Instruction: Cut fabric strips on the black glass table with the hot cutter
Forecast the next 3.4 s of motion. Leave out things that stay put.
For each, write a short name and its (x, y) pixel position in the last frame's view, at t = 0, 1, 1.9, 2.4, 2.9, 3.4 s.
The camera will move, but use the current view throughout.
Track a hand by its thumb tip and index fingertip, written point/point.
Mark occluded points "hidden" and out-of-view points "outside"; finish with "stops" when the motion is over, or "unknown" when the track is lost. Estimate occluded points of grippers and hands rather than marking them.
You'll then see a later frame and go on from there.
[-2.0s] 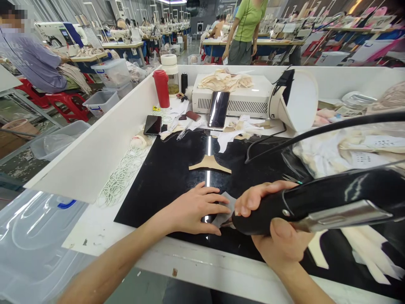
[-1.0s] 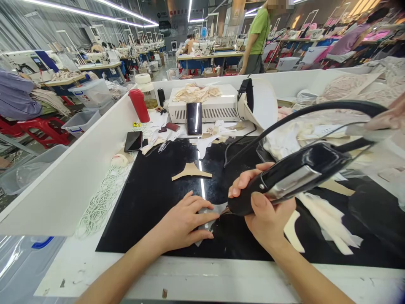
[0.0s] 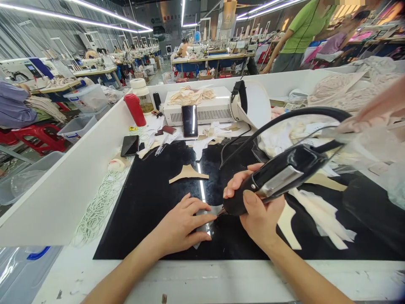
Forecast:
black hot cutter: (276, 179) (308, 173) (287, 178) (290, 157) (390, 185) (390, 185)
translucent mesh fabric piece: (208, 218) (202, 227) (200, 229) (203, 221) (203, 226) (200, 200)
left hand: (211, 239)/(216, 220) (214, 219)/(225, 210) (214, 222)/(222, 211) (197, 213)/(200, 206) (197, 210)/(198, 213) (200, 202)/(196, 189)
right hand: (239, 189)/(250, 172) (260, 184)/(267, 166) (246, 189)/(254, 173) (249, 176)/(252, 171) (213, 210)/(203, 204) (209, 192)/(210, 201)

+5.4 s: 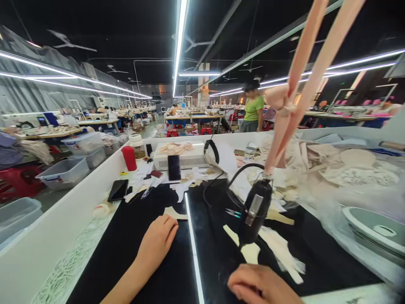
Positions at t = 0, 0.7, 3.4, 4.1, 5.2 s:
translucent mesh fabric piece: hidden hidden (186, 287) (179, 270) (187, 258)
left hand: (176, 226)/(178, 229) (240, 282)/(242, 282) (187, 261)/(181, 267) (177, 252)/(176, 255) (180, 260)/(183, 253)
right hand: (241, 278)/(241, 291) (259, 270)/(254, 275) unknown

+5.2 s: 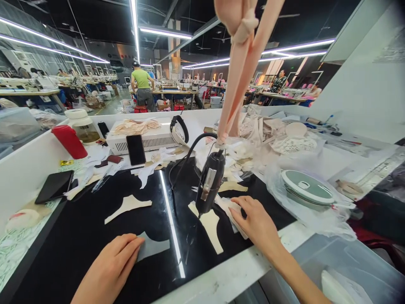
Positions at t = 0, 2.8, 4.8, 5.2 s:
translucent mesh fabric piece: (149, 246) (140, 248) stops
translucent mesh fabric piece: hidden (154, 258) (144, 296) (147, 291)
left hand: (139, 252)/(145, 242) (134, 251)/(123, 272) (121, 290)/(129, 300) (146, 273)/(144, 280)
right hand: (232, 207)/(231, 203) (169, 252)/(182, 267) unknown

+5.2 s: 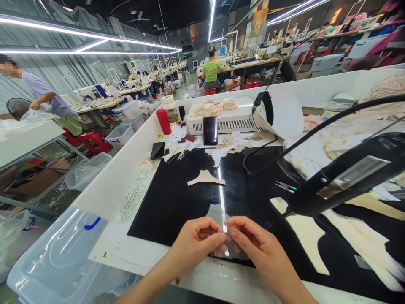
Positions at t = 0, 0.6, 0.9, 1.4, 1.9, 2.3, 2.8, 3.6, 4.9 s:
black hot cutter: (351, 176) (351, 176) (351, 176) (351, 176) (351, 176) (351, 176) (351, 176) (351, 176) (318, 179)
translucent mesh fabric piece: (216, 212) (216, 212) (217, 212) (218, 215) (217, 215) (217, 214) (218, 210) (219, 210) (231, 226)
translucent mesh fabric piece: (227, 247) (219, 217) (219, 216) (219, 217) (218, 217) (218, 215) (219, 211) (219, 211) (232, 227)
left hand: (230, 233)/(221, 238) (213, 212)/(212, 212) (211, 212)/(210, 217) (213, 213)/(211, 218) (212, 214)/(210, 219) (214, 214)/(215, 218) (220, 219)/(223, 217) (222, 222)/(224, 216) (236, 235)/(229, 229)
right hand: (227, 226)/(225, 229) (228, 215)/(222, 218) (226, 215)/(222, 214) (225, 215)/(221, 215) (225, 216)/(221, 216) (224, 215)/(221, 216) (226, 216)/(222, 219) (228, 215)/(224, 216) (278, 180)/(303, 153)

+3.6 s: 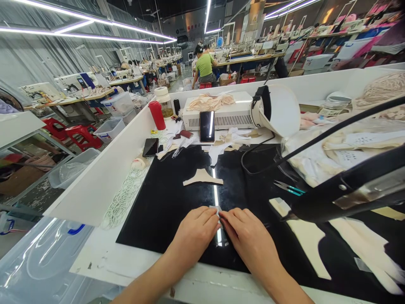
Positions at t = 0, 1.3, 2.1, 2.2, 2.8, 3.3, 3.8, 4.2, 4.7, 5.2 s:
black hot cutter: (356, 187) (333, 183) (274, 181) (274, 181) (266, 179) (265, 177) (265, 175) (334, 202) (336, 208) (337, 207)
translucent mesh fabric piece: (216, 212) (229, 229) (231, 228) (231, 228) (231, 227) (231, 228) (231, 229) (228, 226) (226, 225) (220, 220)
translucent mesh fabric piece: (216, 213) (230, 228) (232, 229) (232, 229) (231, 229) (231, 229) (231, 230) (227, 227) (224, 225) (218, 219)
left hand: (219, 224)/(221, 217) (234, 237)/(226, 230) (231, 237)/(227, 228) (231, 237)/(227, 228) (230, 235)/(226, 228) (229, 235)/(226, 227) (230, 237)/(229, 228) (229, 239)/(229, 228) (229, 238)/(229, 227) (253, 258)/(247, 239)
right hand: (225, 217)/(221, 217) (286, 183)/(313, 153) (237, 184)/(260, 167) (236, 184)/(260, 166) (232, 182)/(253, 166) (231, 180)/(251, 164) (234, 179)/(251, 163) (283, 207)/(298, 183) (286, 211)/(305, 188) (283, 206)/(305, 187)

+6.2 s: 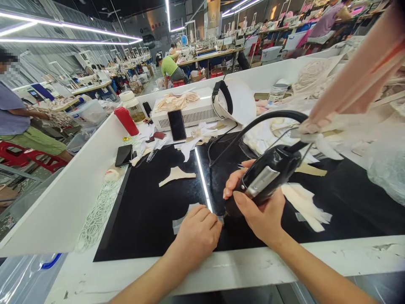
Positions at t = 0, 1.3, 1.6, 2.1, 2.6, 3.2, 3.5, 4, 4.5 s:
black hot cutter: (263, 179) (262, 180) (266, 178) (262, 180) (264, 185) (268, 182) (234, 179) (207, 182) (206, 182)
translucent mesh fabric piece: (193, 212) (193, 211) (193, 211) (193, 211) (194, 211) (200, 215) (197, 217) (191, 225) (191, 226)
translucent mesh fabric piece: (193, 212) (193, 211) (193, 211) (193, 211) (194, 211) (200, 215) (197, 217) (191, 225) (191, 226)
left hand: (217, 219)/(217, 231) (217, 220)/(219, 227) (219, 221)/(220, 226) (218, 223)/(220, 227) (218, 223)/(221, 224) (193, 222)/(197, 216) (182, 228)/(183, 220) (182, 228)/(183, 231) (180, 232)/(181, 239)
right hand: (227, 188)/(245, 169) (226, 190)/(245, 175) (229, 187)/(250, 176) (226, 188)/(245, 178) (229, 193)/(247, 181) (232, 192)/(247, 170) (206, 192)/(218, 169) (181, 198)/(194, 175) (180, 200)/(194, 176)

